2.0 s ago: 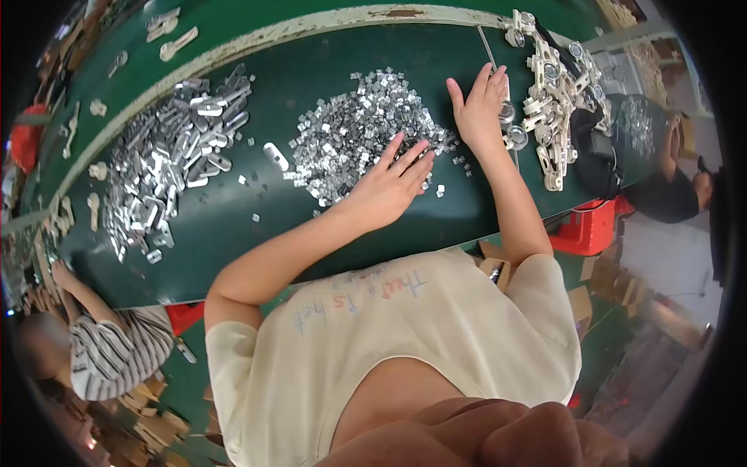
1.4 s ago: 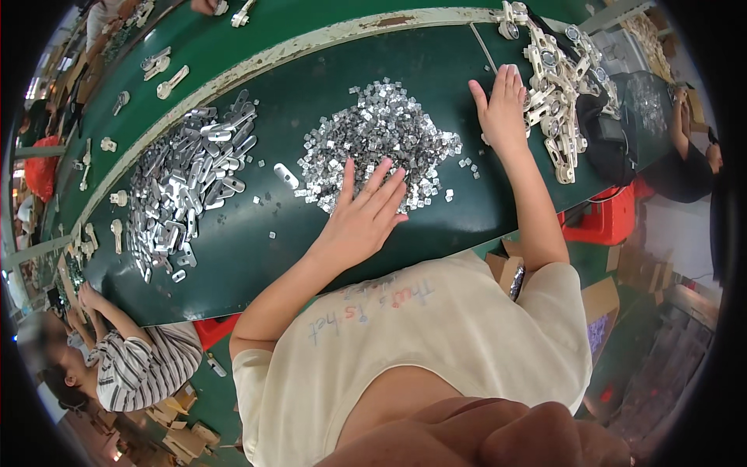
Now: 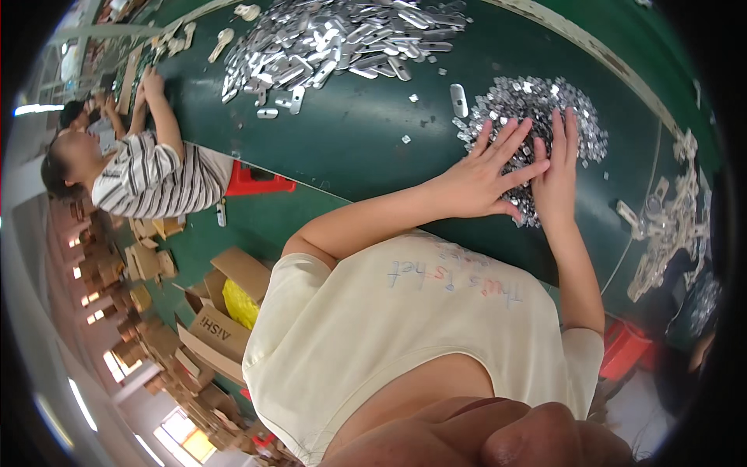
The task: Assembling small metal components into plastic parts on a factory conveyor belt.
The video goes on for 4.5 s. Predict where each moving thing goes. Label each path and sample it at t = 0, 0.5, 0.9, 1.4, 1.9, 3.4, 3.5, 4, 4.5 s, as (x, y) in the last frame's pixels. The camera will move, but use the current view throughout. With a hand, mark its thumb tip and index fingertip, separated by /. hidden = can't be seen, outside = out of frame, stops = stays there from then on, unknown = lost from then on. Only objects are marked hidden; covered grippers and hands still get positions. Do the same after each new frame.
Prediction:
oblong silver plate: (459, 100) (456, 90) (472, 72) (531, 116) (525, 126) (534, 129) (536, 134) (547, 147) (548, 155)
small square silver button: hidden hidden (539, 116) (555, 130) (540, 133) (540, 130) hidden hidden hidden
cream plastic housing: (630, 218) (630, 218) (630, 218) hidden hidden (596, 167) (581, 163) (557, 152) (559, 165)
left hand: (515, 219)/(544, 162) (461, 107)/(444, 89) (471, 85)/(469, 60) (513, 112)/(514, 97) (526, 143)/(534, 120) (518, 141)/(525, 112) (518, 145)/(528, 118) (525, 163)/(537, 131) (535, 160)/(539, 142)
right hand: (538, 141)/(554, 111) (540, 128)/(537, 122) (547, 126)/(536, 102) (561, 148)/(566, 127) (546, 166)/(549, 145) (583, 187)/(585, 144) (574, 177)/(599, 136) (561, 172)/(568, 139) (555, 175)/(565, 146)

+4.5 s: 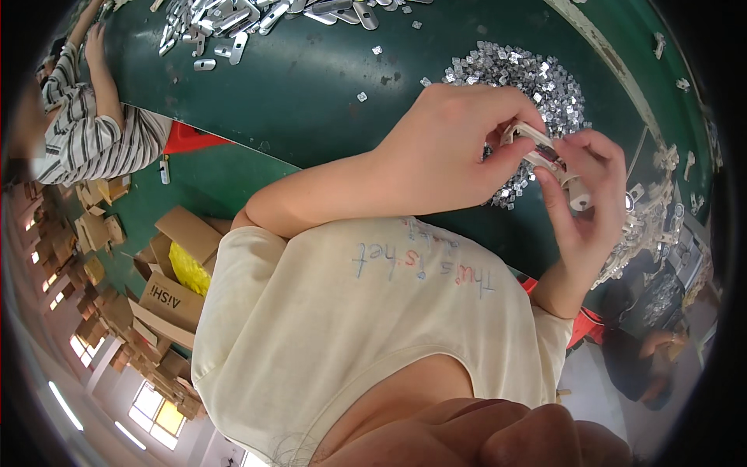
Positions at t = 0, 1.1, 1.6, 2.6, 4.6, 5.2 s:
cream plastic housing: (551, 162) (605, 10) outside hidden hidden hidden
oblong silver plate: hidden hidden hidden (407, 21) (482, 67) (492, 80)
left hand: (522, 149)/(529, 129) (387, 112)/(401, 56) (415, 57)/(424, 1) (419, 28)/(420, 20) (473, 74)/(479, 59) (483, 89)/(488, 72)
right hand: (541, 169)/(562, 143) (589, 12)/(609, 21) outside (550, 95)/(548, 86) (613, 14)/(622, 25) outside

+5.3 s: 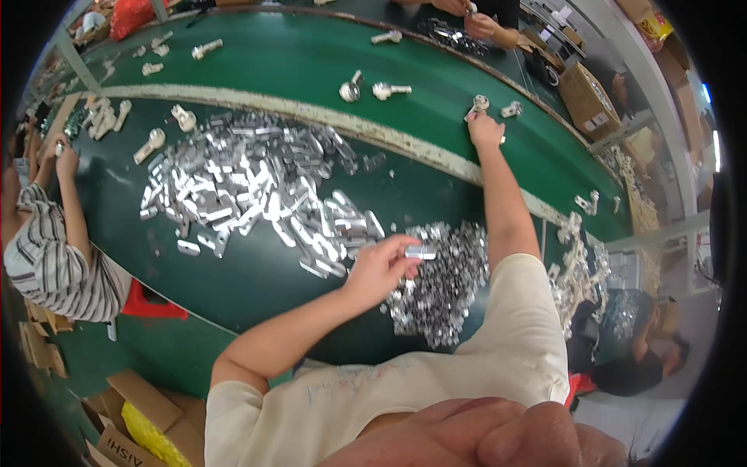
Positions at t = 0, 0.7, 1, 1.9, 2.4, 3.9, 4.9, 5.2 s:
cream plastic housing: (548, 277) (548, 277) (521, 295) (443, 281) (440, 282) (458, 150) hidden hidden
oblong silver plate: (420, 252) (429, 253) (428, 259) (425, 272) (441, 281) hidden hidden hidden
cream plastic housing: (479, 107) (533, 232) stops
cream plastic housing: (501, 138) (530, 228) (538, 271) stops
oblong silver plate: hidden hidden hidden hidden hidden (353, 210) (438, 272) (437, 280)
left hand: (416, 260)/(416, 245) (425, 263)/(427, 248) (425, 269)/(427, 252) (418, 291)/(431, 268) (421, 296)/(428, 273) (351, 219)/(350, 211) (434, 278)/(434, 268) (436, 288)/(438, 279)
right hand: (471, 115)/(477, 116) (536, 242)/(533, 244) (522, 298)/(535, 277) (456, 292)/(461, 268) (458, 292)/(458, 268) (448, 268)/(449, 252) (463, 281)/(461, 266) (455, 292)/(454, 283)

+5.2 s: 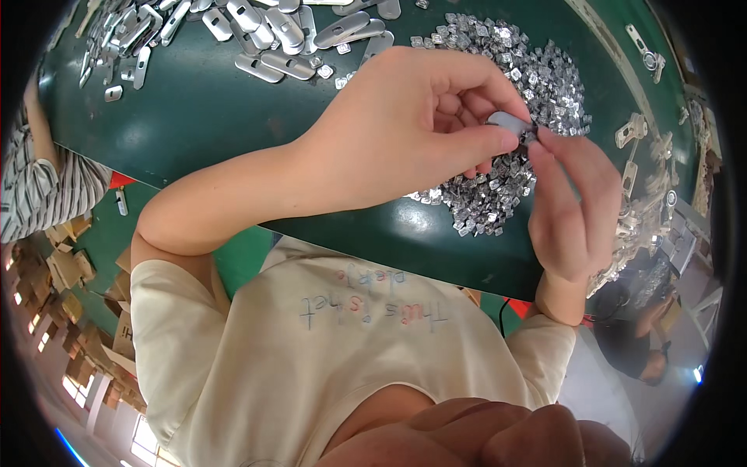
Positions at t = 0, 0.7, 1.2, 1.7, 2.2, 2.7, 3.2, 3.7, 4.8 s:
oblong silver plate: (511, 125) (499, 82) (541, 95) (555, 145) (576, 143) (546, 123) hidden hidden hidden
small square silver button: (531, 133) (507, 85) (551, 98) hidden hidden hidden hidden hidden hidden
cream plastic housing: (645, 53) (633, 39) (676, 112) (616, 220) (597, 160) (568, 141) hidden hidden hidden
left hand: (507, 141)/(514, 124) (483, 103)/(496, 68) (520, 121)/(537, 62) (524, 177)/(564, 120) (537, 180)/(565, 109) (506, 107)/(512, 81) outside (414, 1)/outside outside
right hand: (535, 163)/(544, 146) (625, 48)/(637, 34) (681, 103)/(659, 70) (590, 226)/(645, 190) (584, 190)/(626, 147) (538, 149)/(571, 129) outside (532, 74)/(534, 58) (558, 103)/(542, 60)

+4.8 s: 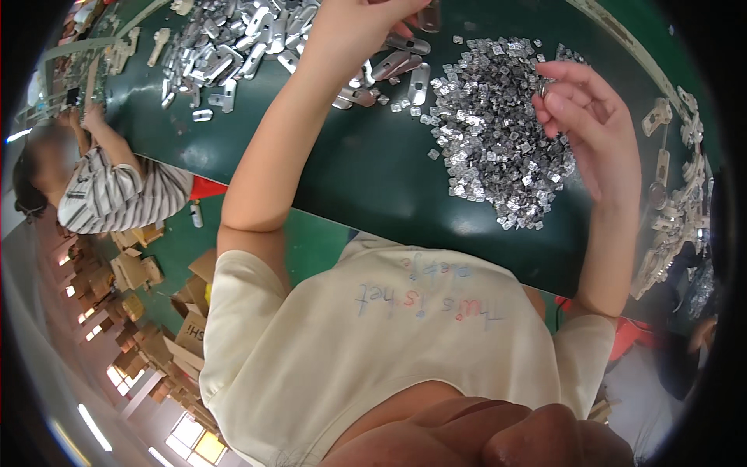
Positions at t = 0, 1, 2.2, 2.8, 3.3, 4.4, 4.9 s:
oblong silver plate: (428, 14) (501, 103) (492, 71) (532, 117) (517, 113) hidden hidden
small square silver button: (544, 89) (522, 112) (497, 71) hidden hidden hidden hidden
cream plastic housing: hidden hidden outside (534, 118) (525, 123) (619, 22) (619, 22)
oblong silver plate: hidden hidden hidden hidden hidden (414, 41) (471, 37)
left hand: outside (495, 115)/(498, 106) (477, 86)/(485, 63) (504, 131)/(512, 104) (499, 121)/(502, 104) (392, 46)/(389, 26) (471, 45)/(475, 31)
right hand: (554, 102)/(538, 69) (535, 139)/(527, 119) outside (548, 141)/(552, 102) (536, 139)/(538, 101) (567, 43)/(569, 27) (584, 98)/(577, 87)

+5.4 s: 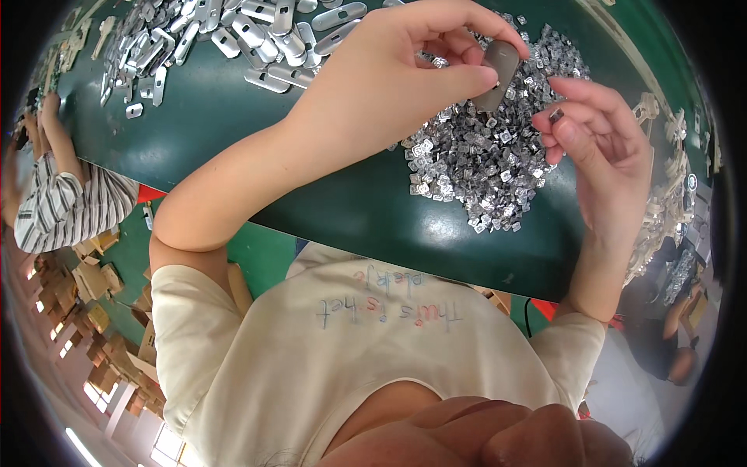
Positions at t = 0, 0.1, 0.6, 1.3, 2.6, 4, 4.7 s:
oblong silver plate: (495, 75) (502, 79) (524, 107) (504, 57) (516, 101) hidden hidden
small square silver button: (556, 116) (556, 115) (534, 110) (512, 57) hidden hidden hidden
cream plastic housing: hidden hidden hidden outside (540, 115) hidden hidden
oblong silver plate: hidden hidden hidden hidden hidden (511, 81) (513, 100)
small square silver button: hidden hidden hidden hidden hidden (568, 104) (548, 107)
left hand: (496, 88)/(527, 57) (508, 95)/(535, 64) (514, 112)/(522, 96) (489, 72)/(493, 42) (495, 98)/(485, 84) (500, 103)/(502, 70) (500, 122)/(504, 84)
right hand: (563, 120)/(550, 82) (562, 126)/(552, 90) (544, 126)/(549, 88) outside (521, 135)/(540, 102) (577, 115)/(561, 81) (565, 111)/(548, 52)

